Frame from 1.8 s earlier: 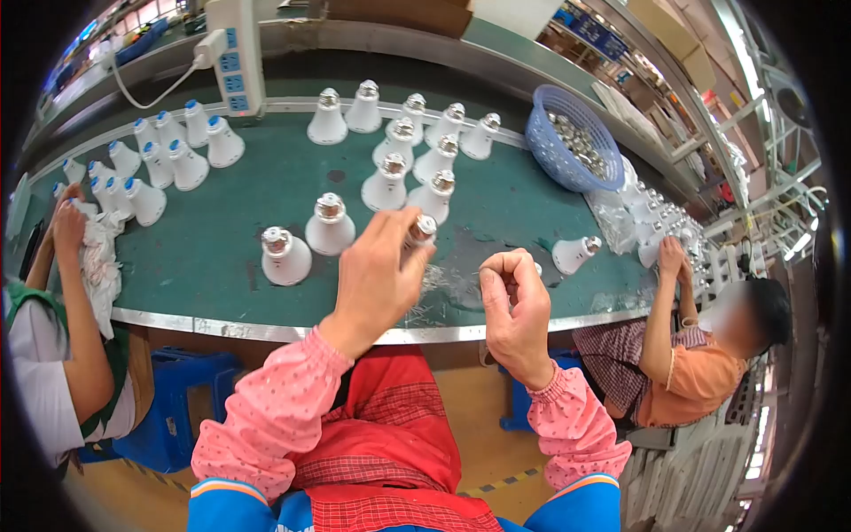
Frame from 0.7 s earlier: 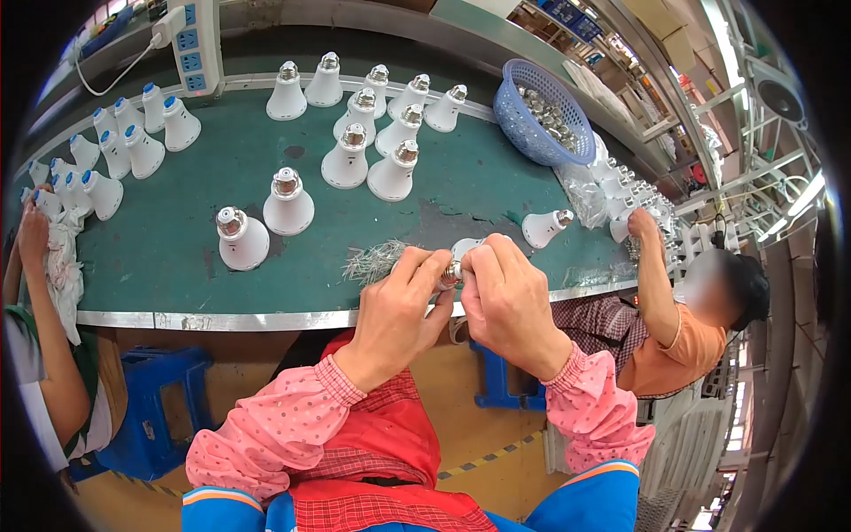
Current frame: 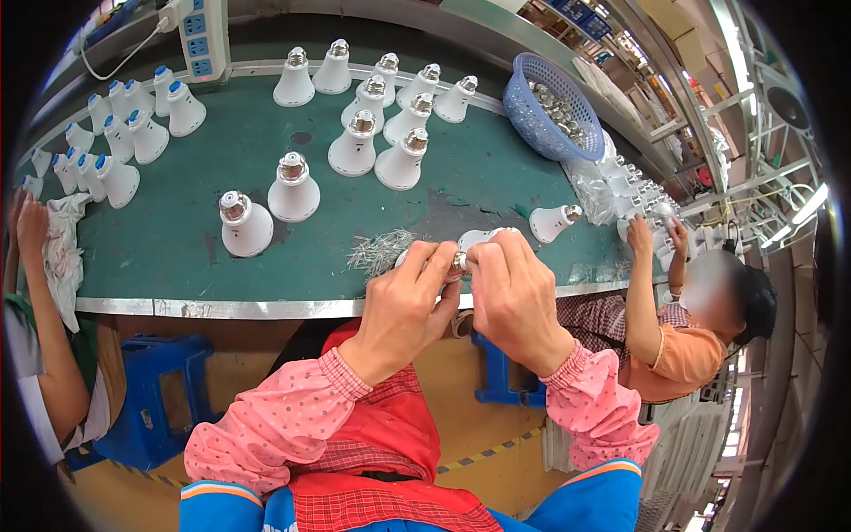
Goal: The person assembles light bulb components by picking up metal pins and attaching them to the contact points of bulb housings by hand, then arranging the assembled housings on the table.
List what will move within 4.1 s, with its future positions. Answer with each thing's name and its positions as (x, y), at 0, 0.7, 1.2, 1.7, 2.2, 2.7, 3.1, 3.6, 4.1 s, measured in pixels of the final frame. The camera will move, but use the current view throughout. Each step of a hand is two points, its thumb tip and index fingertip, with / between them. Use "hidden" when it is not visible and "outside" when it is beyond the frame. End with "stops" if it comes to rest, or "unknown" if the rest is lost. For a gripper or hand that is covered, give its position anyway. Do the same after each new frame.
white bulb housing with metal cap: (452, 265) (449, 267) (453, 270) (453, 269) (528, 241) (534, 238) (584, 231) stops
white bulb housing with metal cap: (475, 242) (475, 242) (475, 242) (475, 242) (475, 242) (475, 242) (568, 200) stops
left hand: (446, 286)/(453, 249) (449, 285)/(453, 246) (451, 288)/(459, 251) (455, 284)/(460, 248) (529, 257)/(527, 229) (440, 312)/(445, 302) (352, 306)/(356, 295) (345, 302)/(348, 291) (390, 281)/(390, 272)
right hand: (480, 274)/(480, 260) (469, 247)/(467, 250) (472, 252)/(474, 254) (477, 248)/(472, 248) (537, 242)/(533, 235) (482, 232)/(489, 197) (549, 225)/(552, 203) (409, 284)/(403, 275) (417, 280)/(412, 272)

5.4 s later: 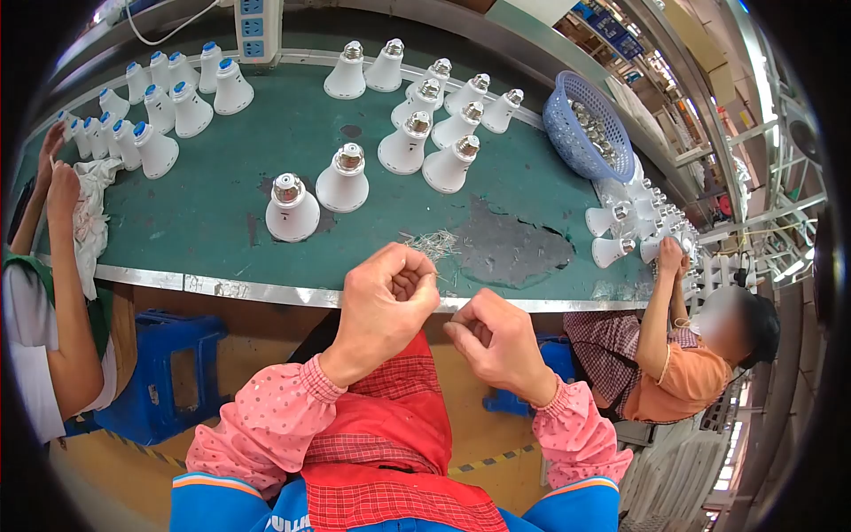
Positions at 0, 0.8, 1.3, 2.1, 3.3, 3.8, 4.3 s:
white bulb housing with metal cap: (343, 180) (343, 180) (343, 180) (343, 180) (475, 279) stops
thin metal pin: (440, 278) (452, 286) (448, 288) (442, 252) (492, 270) stops
left hand: (428, 282)/(428, 277) (441, 290)/(441, 283) (440, 292)/(440, 289) (369, 185)/(345, 136) (477, 292)/(484, 257) (487, 292)/(484, 261) (488, 288)/(482, 261)
right hand: (457, 329)/(464, 323) (472, 290)/(473, 280) (458, 295)/(462, 289) (452, 259)/(454, 254) (501, 283)/(504, 270) (507, 283)/(507, 270) (502, 278)/(507, 268)

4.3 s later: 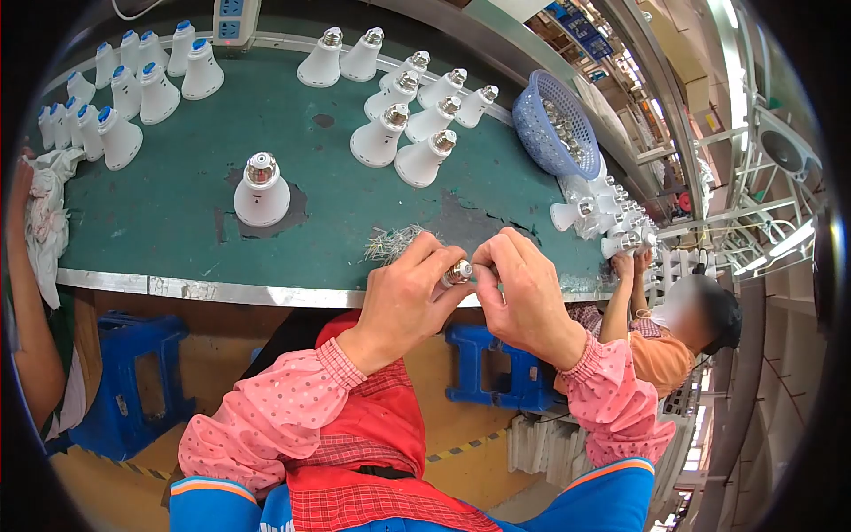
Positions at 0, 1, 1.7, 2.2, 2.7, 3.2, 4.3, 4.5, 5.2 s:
white bulb housing with metal cap: (453, 274) (452, 274) (454, 275) (453, 275) (474, 271) (572, 254) (558, 262) stops
left hand: (465, 283)/(460, 257) (464, 285)/(459, 257) (463, 285)/(459, 257) (462, 285)/(457, 254) (485, 289)/(484, 258) (575, 269)/(571, 249) (391, 313)/(390, 297) (414, 298)/(420, 273) (433, 265)/(436, 262)
right hand: (481, 274)/(486, 264) (476, 271)/(481, 266) (471, 260)/(475, 261) (469, 258)/(471, 258) (526, 265)/(516, 266) (557, 323)/(553, 325) (425, 270)/(427, 270) (430, 275)/(429, 280) (543, 188)/(532, 185)

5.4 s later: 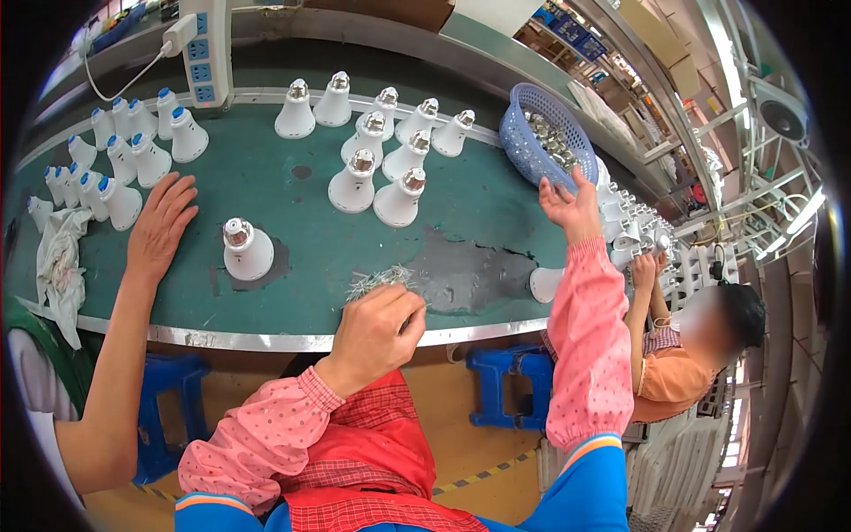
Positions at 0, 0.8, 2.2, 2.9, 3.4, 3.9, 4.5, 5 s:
blue plastic basket of metal caps: (548, 137) (408, 115) hidden hidden hidden hidden hidden hidden
thin metal pin: hidden hidden hidden (355, 246) (413, 330) (436, 335) (447, 332) (447, 321)
left hand: (416, 312)/(419, 310) (414, 316)/(421, 305) (309, 226)/(309, 214) (345, 256)/(351, 248) (405, 339)/(406, 334) (425, 336)/(427, 332) (433, 339)/(435, 335) (441, 331)/(441, 325)
right hand: (575, 164)/(552, 184) (556, 161)/(555, 158) (300, 121)/(297, 108) (410, 171)/(401, 142) (427, 332)/(429, 327) (448, 333)/(455, 331) (455, 338)/(461, 331) (467, 334)/(470, 322)

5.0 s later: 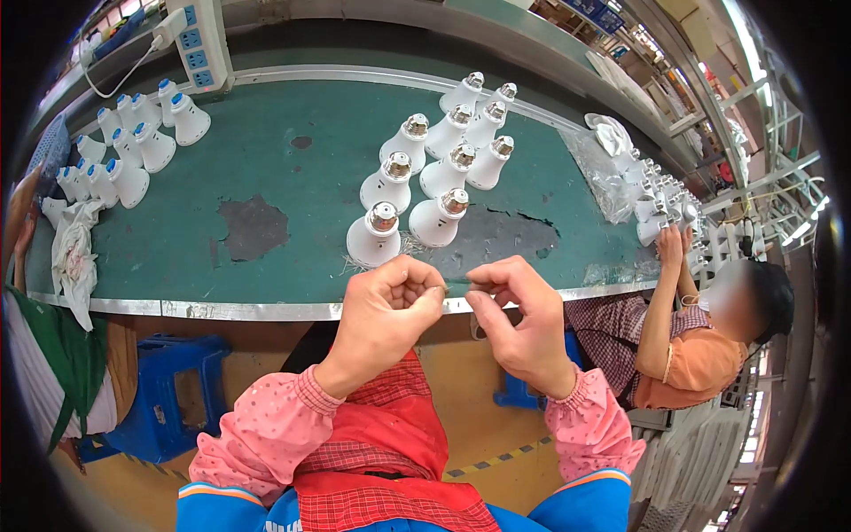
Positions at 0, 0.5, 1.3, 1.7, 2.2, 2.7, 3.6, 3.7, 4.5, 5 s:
white bulb housing with metal cap: (437, 218) (437, 218) (437, 218) (445, 216) (454, 212) (454, 212) (454, 211) (454, 210) (446, 211) (586, 260)
thin metal pin: (447, 286) (456, 293) (463, 283) (479, 212) (460, 188) (460, 189) (459, 190) (459, 192) hidden hidden
left hand: (440, 297)/(440, 291) (447, 300)/(448, 296) (451, 289)/(456, 285) (460, 250)/(443, 187) (452, 230)/(441, 183) (454, 226)/(442, 185) (453, 225)/(442, 186) (454, 226)/(445, 187) (459, 223)/(454, 188) (589, 278)/(589, 249)
right hand: (469, 301)/(472, 287) (466, 301)/(468, 291) (476, 289)/(476, 281) (488, 224)/(490, 215) (474, 196)/(469, 185) (472, 206)/(459, 187) (461, 186)/(466, 186) (461, 186)/(466, 186) (464, 187)/(468, 186) (630, 304)/(626, 305)

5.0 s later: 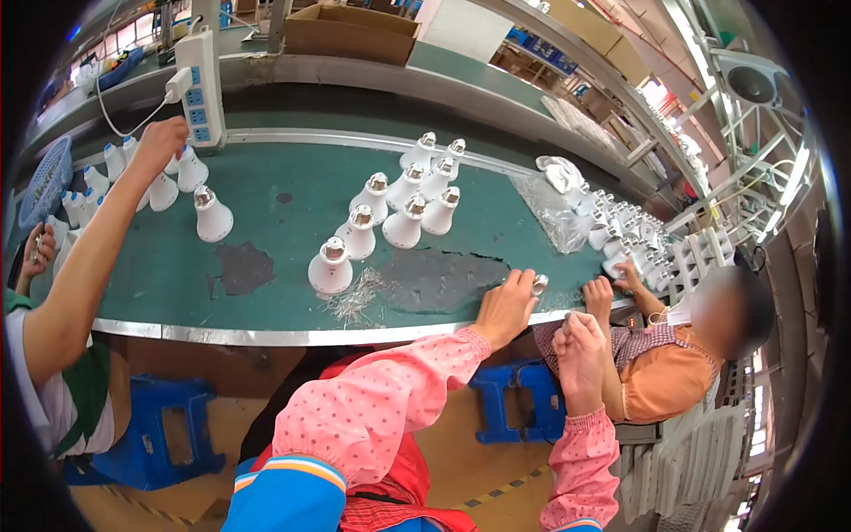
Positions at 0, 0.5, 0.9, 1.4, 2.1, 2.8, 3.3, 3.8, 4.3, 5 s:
thin metal pin: hidden hidden hidden (384, 323) (396, 319) (405, 326) (416, 329) (406, 327) (398, 331) (393, 329)
left hand: (537, 301)/(534, 275) (417, 380)/(415, 374) (381, 375)/(380, 371) (376, 325)/(375, 319) (388, 322)/(390, 315) (395, 330)/(393, 325) (407, 334)/(407, 328) (399, 325)/(403, 328) (392, 337)/(394, 342) (385, 337)/(383, 336)
right hand: (575, 316)/(572, 317) (388, 318)/(388, 311) (378, 320)/(374, 313) (397, 332)/(395, 320) (403, 320)/(407, 319) (410, 333)/(413, 330) (425, 330)/(430, 327) (413, 325)/(411, 320) (403, 339)/(402, 332) (402, 338)/(402, 333)

